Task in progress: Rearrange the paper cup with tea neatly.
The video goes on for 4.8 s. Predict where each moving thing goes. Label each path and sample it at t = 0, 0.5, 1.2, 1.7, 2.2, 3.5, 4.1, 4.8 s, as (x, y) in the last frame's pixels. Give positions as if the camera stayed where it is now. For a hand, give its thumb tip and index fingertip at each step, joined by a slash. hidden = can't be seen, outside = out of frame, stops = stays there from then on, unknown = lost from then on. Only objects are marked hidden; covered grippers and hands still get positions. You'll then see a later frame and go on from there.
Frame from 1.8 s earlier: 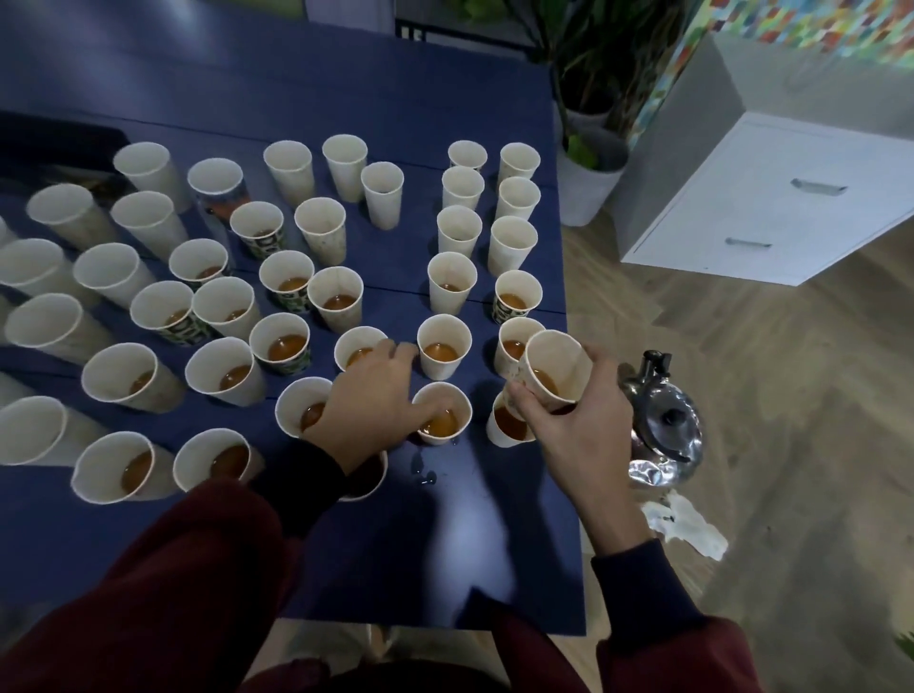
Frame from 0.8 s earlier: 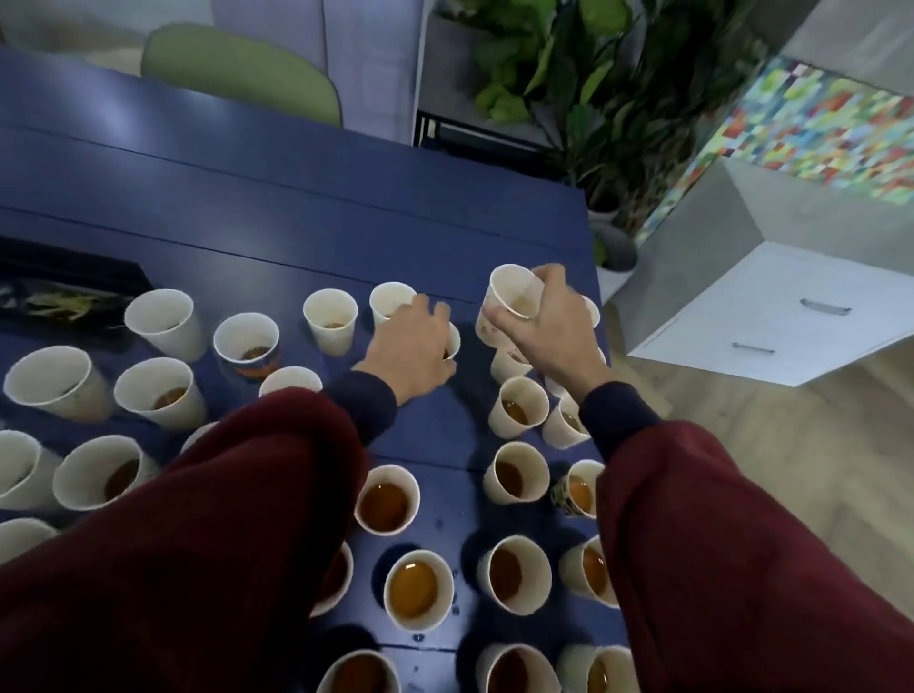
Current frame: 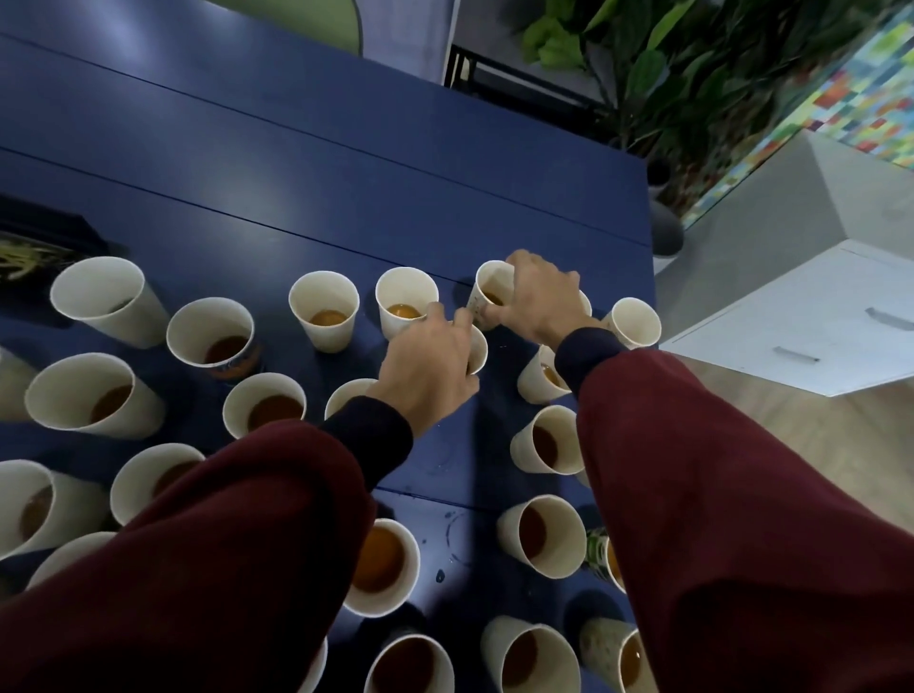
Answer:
white paper cup: (474, 350) (460, 361) (430, 372) (478, 341) (479, 344) (485, 353) stops
white paper cup: (406, 297) (406, 297) (419, 296) (421, 295) (426, 290) (469, 415) (466, 413) (464, 438)
white speckled paper cup: (348, 399) (348, 399) (348, 399) (348, 399) (348, 399) (381, 410) (377, 410) (411, 522)
left hand: (475, 366)/(458, 320) (460, 379)/(442, 343) (422, 327)/(404, 266) (428, 332)/(413, 258) (430, 317)/(416, 271) (389, 450)/(379, 364) (380, 442)/(377, 379) (427, 578)/(429, 451)
right hand: (478, 306)/(509, 275) (488, 356)/(505, 305) (411, 398)/(442, 356) (457, 353)/(504, 322) (454, 356)/(506, 310) (436, 433)/(489, 407) (431, 432)/(494, 398) (361, 558)/(454, 439)

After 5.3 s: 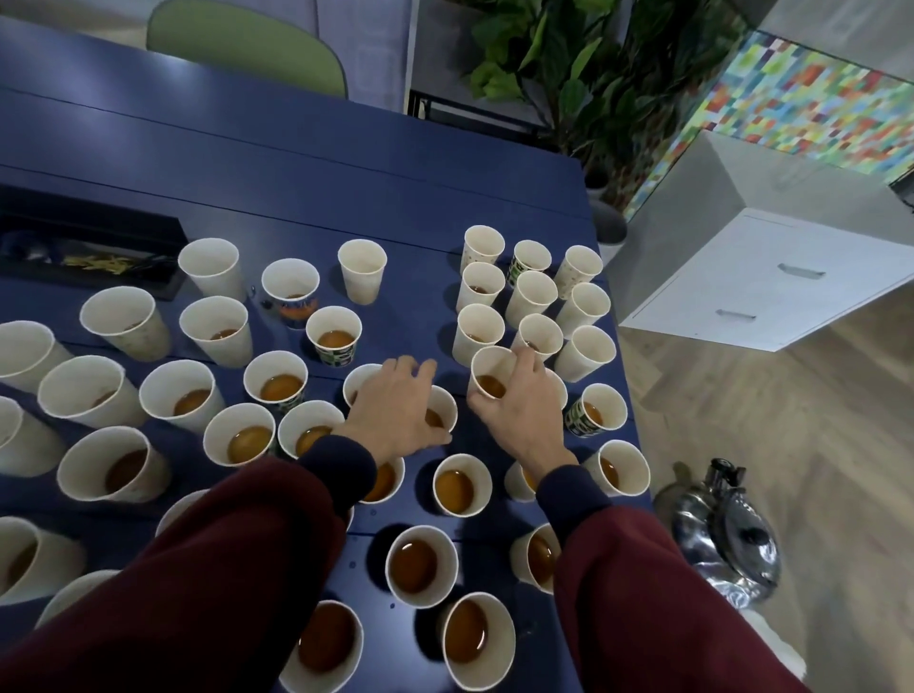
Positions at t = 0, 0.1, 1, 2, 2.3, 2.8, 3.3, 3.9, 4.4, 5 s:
white speckled paper cup: (491, 374) (487, 379) (472, 389) (472, 389) (468, 384) (472, 399) (484, 399) stops
white paper cup: (438, 410) (440, 413) (419, 380) (413, 357) (416, 364) (416, 376) (419, 384) (420, 406) (472, 429) (594, 547)
green patterned paper cup: (461, 486) (461, 486) (461, 486) (461, 486) (461, 486) (461, 486) (452, 482) (466, 466) (479, 473) (479, 473)
left hand: (451, 433)/(433, 365) (452, 436)/(439, 374) (432, 388)/(415, 340) (427, 362)/(407, 318) (431, 368)/(411, 326) (431, 381)/(412, 337) (433, 391)/(414, 340) (435, 416)/(418, 362) (487, 444)/(472, 388) (453, 555)/(477, 488)
right hand: (472, 386)/(508, 359) (466, 391)/(503, 367) (467, 352)/(511, 331) (457, 336)/(492, 297) (444, 400)/(480, 359) (460, 407)/(480, 362) (432, 506)/(456, 435) (453, 491)/(473, 436) (445, 496)/(484, 417) (555, 569)/(604, 505)

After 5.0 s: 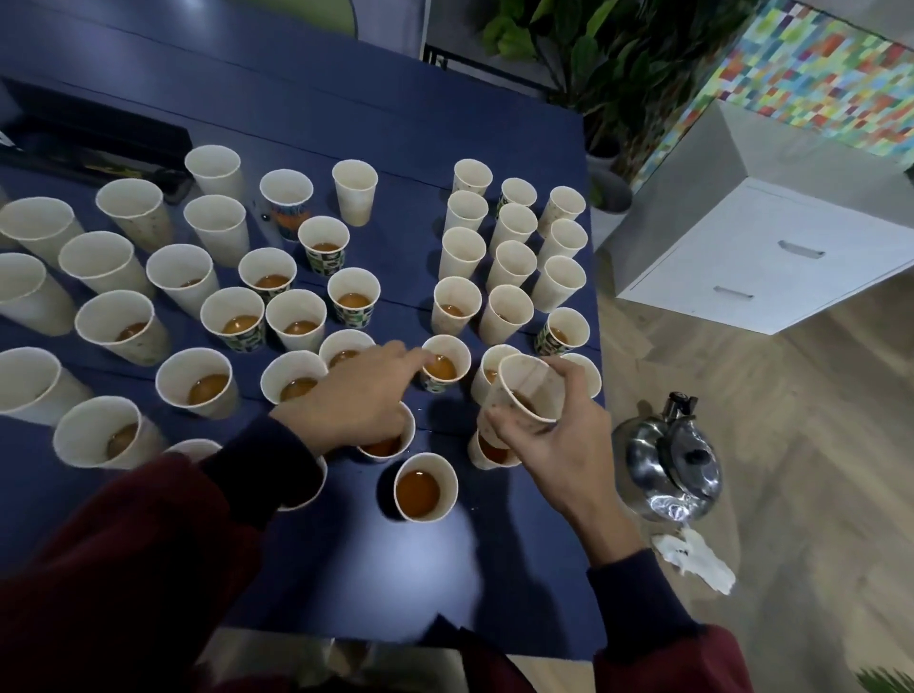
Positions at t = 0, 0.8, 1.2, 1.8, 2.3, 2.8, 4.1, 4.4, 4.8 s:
white paper cup: (523, 397) (439, 417) (429, 420) (433, 423) (433, 423) (433, 423) hidden hidden hidden
orange-print paper cup: (424, 487) (424, 487) (424, 487) (411, 485) (427, 469) (439, 216) (420, 169) (416, 145) (416, 145)
blue and orange paper cup: (387, 433) (372, 429) (368, 432) (370, 427) (390, 406) (368, 220) (363, 153) (363, 145) (396, 163)
left hand: (407, 410)/(434, 361) (381, 445)/(385, 407) (375, 453)/(382, 405) (381, 455)/(383, 403) (407, 419)/(404, 375) (380, 228)/(374, 189) (375, 154)/(365, 128) (375, 147)/(361, 121) (407, 161)/(396, 129)
right hand: (488, 411)/(535, 365) (429, 438)/(437, 392) (401, 445)/(433, 392) (375, 512)/(426, 460) (413, 486)/(437, 432) (419, 216)/(447, 169) (409, 175)/(431, 146) (403, 178)/(409, 133) (371, 192)/(404, 142)

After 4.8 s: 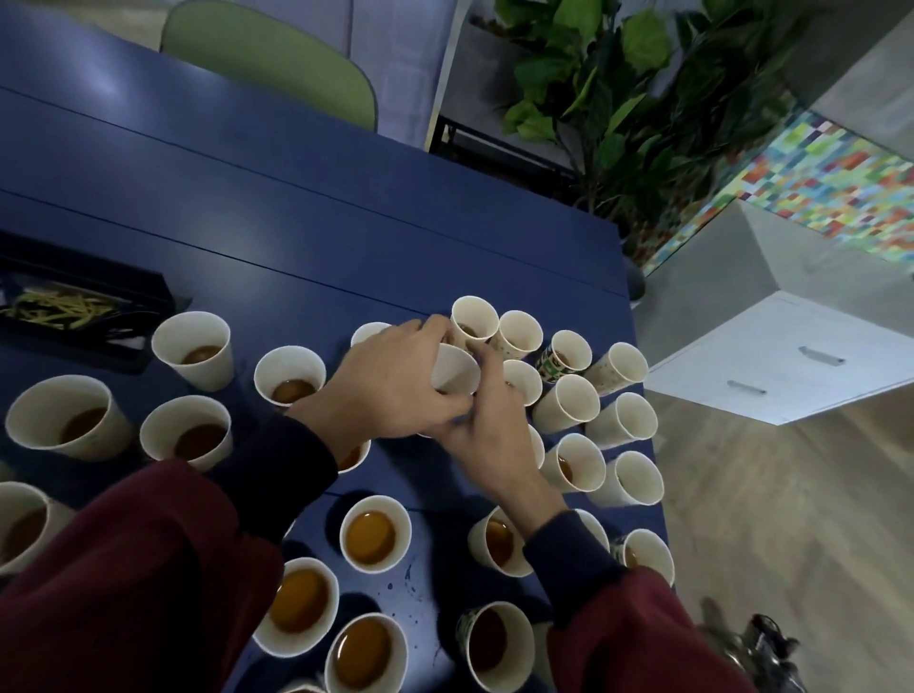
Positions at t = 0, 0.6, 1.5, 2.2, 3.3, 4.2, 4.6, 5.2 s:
white paper cup: (370, 336) (394, 349) (384, 348) (383, 348) (426, 357) (451, 454) (437, 439) (443, 435)
green patterned paper cup: (374, 534) (374, 534) (374, 534) (374, 534) (374, 534) (397, 534) (408, 519) (403, 505)
left hand: (470, 386)/(453, 330) (399, 380)/(394, 315) (400, 362)/(377, 317) (393, 363)/(378, 323) (436, 387)/(426, 329) (397, 567)/(402, 498) (412, 542)/(416, 483) (412, 523)/(409, 466)
right hand: (413, 413)/(460, 339) (421, 391)/(462, 350) (457, 341)/(455, 294) (470, 350)/(473, 350) (378, 405)/(427, 322) (437, 479)/(468, 445) (414, 456)/(452, 431) (418, 472)/(475, 409)

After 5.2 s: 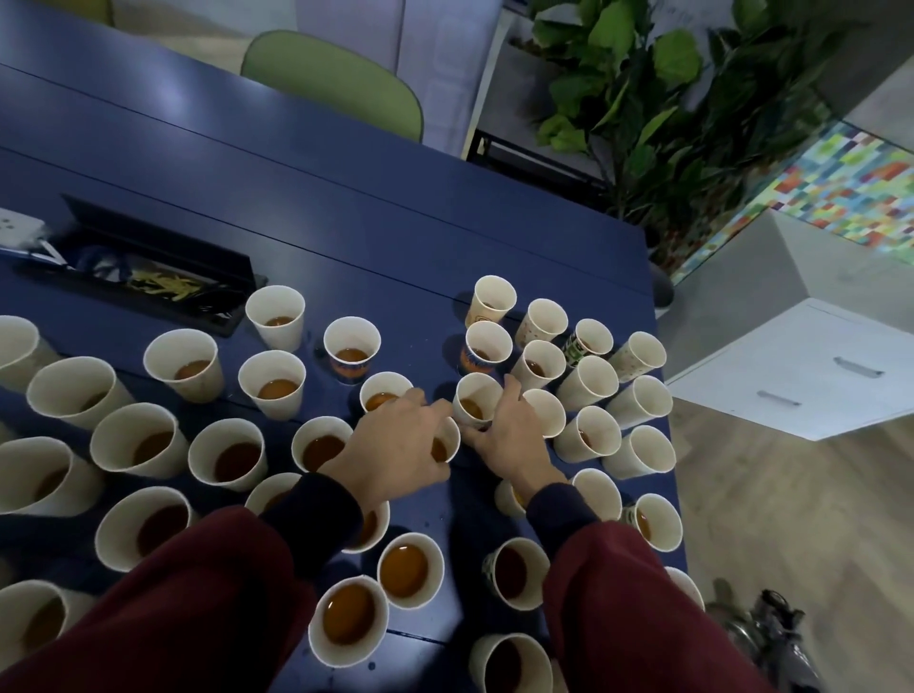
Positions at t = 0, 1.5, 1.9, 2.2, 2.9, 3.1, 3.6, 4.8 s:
green patterned paper cup: (444, 440) (452, 485) (453, 485) (453, 485) (451, 465) (455, 471) (468, 470) (468, 469)
green patterned paper cup: (410, 570) hidden (441, 574) (451, 560) (443, 526) (438, 537) (430, 543) (451, 556)
left hand: (451, 457)/(450, 413) (417, 594)/(437, 542) (435, 600)/(450, 541) (447, 587)/(463, 521) (444, 553)/(459, 480) (445, 563)/(458, 492) (439, 576)/(446, 496) (377, 614)/(376, 549)
right hand: (454, 427)/(505, 378) (437, 498)/(473, 456) (462, 431)/(502, 413) (466, 427)/(488, 375) (432, 465)/(465, 426) (433, 488)/(468, 443) (457, 476)/(486, 435) (424, 581)/(472, 532)

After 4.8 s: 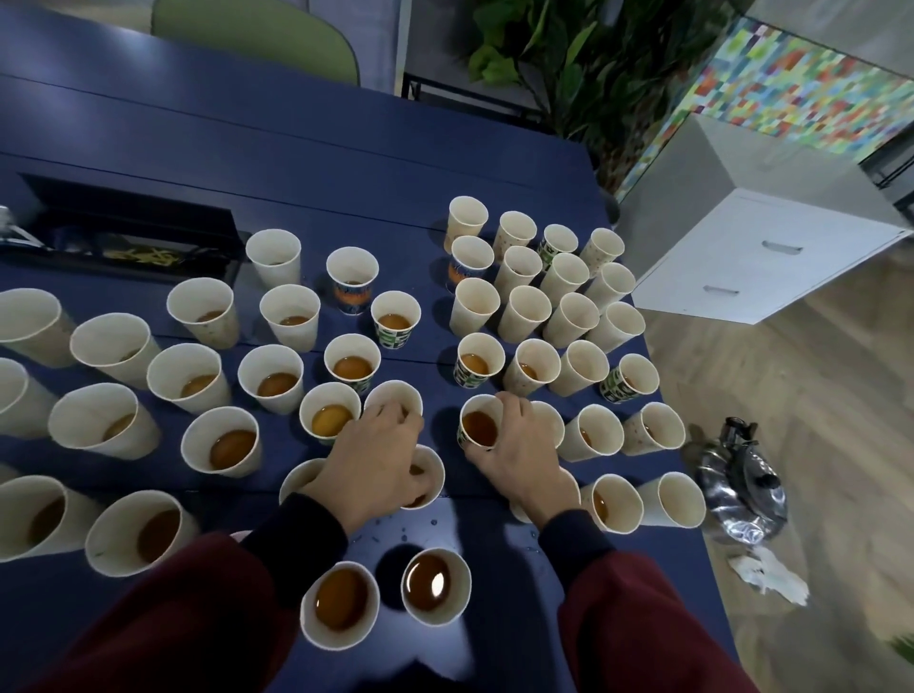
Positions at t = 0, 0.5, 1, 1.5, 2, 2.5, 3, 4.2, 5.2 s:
white paper cup: (420, 477) (426, 478) (429, 476) (483, 508) (478, 508) (488, 519) (512, 518) hidden hidden
white paper cup: (436, 586) (436, 586) (436, 586) (436, 586) (440, 582) (439, 566) (453, 530) (432, 219) (415, 221)
left hand: (436, 463)/(420, 422) (451, 499)/(426, 443) (438, 491)/(420, 445) (492, 500)/(470, 471) (467, 653)/(452, 554) (441, 609)/(438, 556) (469, 560)/(455, 522) (429, 326)/(402, 278) (418, 336)/(404, 297)
right hand: (464, 441)/(494, 400) (455, 440)/(495, 398) (453, 514)/(477, 441) (451, 533)/(484, 470) (455, 528)/(489, 471) (468, 531)/(509, 454) (432, 588)/(467, 483) (418, 216)/(444, 195) (420, 232)/(401, 184)

